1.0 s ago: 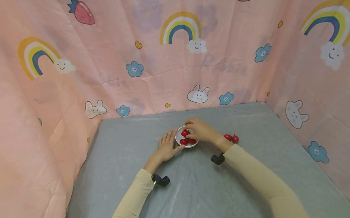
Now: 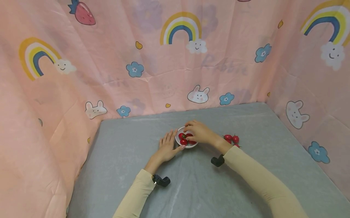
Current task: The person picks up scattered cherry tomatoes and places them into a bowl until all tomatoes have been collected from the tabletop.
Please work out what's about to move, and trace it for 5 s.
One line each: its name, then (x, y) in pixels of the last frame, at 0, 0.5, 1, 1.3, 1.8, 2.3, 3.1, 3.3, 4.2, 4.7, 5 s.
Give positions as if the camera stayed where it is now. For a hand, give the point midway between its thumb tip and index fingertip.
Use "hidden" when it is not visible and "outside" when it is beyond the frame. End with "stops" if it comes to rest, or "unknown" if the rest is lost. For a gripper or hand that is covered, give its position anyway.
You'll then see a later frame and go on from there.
right hand: (189, 135) (191, 135) (198, 133) (203, 132) (213, 135) (219, 141) (224, 145) (225, 146) (225, 146) (225, 145) (223, 143)

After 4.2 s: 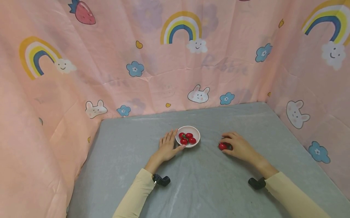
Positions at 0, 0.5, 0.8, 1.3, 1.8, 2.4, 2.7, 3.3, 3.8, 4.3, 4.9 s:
red cherry tomato: (222, 146) (221, 144) (220, 143) (212, 138) (206, 133) (198, 130) (195, 129) (192, 132) (193, 133) stops
right hand: (225, 146) (225, 145) (223, 143) (216, 139) (209, 134) (202, 131) (199, 130) (196, 132) (196, 133) (196, 133) (201, 132)

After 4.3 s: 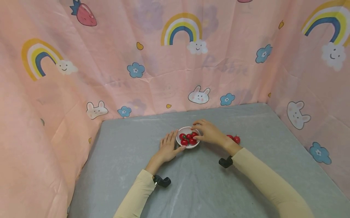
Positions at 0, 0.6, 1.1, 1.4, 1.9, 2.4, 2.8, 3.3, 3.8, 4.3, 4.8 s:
right hand: (197, 133) (202, 133) (211, 132) (218, 131) (226, 132) (229, 137) (230, 140) (230, 143) (230, 142) (233, 144) (233, 146)

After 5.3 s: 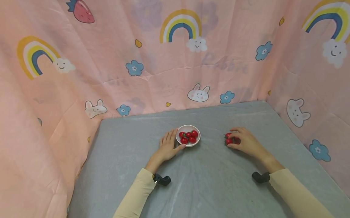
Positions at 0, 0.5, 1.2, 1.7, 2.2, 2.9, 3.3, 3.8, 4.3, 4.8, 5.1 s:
red cherry tomato: (229, 141) (226, 136) (213, 130) (199, 129) (192, 132) (189, 142) stops
right hand: (233, 143) (230, 137) (217, 131) (203, 130) (196, 132) (195, 134) (199, 132) (212, 129) (225, 129) (231, 132) (232, 133)

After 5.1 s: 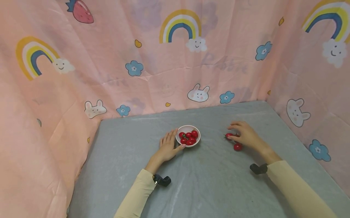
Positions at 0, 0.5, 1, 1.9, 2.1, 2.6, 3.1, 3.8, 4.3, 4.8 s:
red cherry tomato: (228, 136) (229, 136) (229, 136) (228, 137) (228, 137) (227, 135) (226, 132) (218, 129) (208, 127) (199, 127)
right hand: (232, 134) (234, 135) (234, 136) (234, 137) (234, 137) (233, 136) (232, 134) (223, 130) (213, 128) (205, 128)

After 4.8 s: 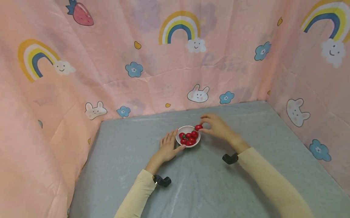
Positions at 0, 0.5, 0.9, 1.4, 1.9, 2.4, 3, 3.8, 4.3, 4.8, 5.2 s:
red cherry tomato: (199, 127) (193, 130) (190, 134) (189, 137) stops
right hand: (204, 128) (198, 131) (197, 133) (198, 134) (206, 132) (219, 132) (236, 134) (241, 137) (239, 138) stops

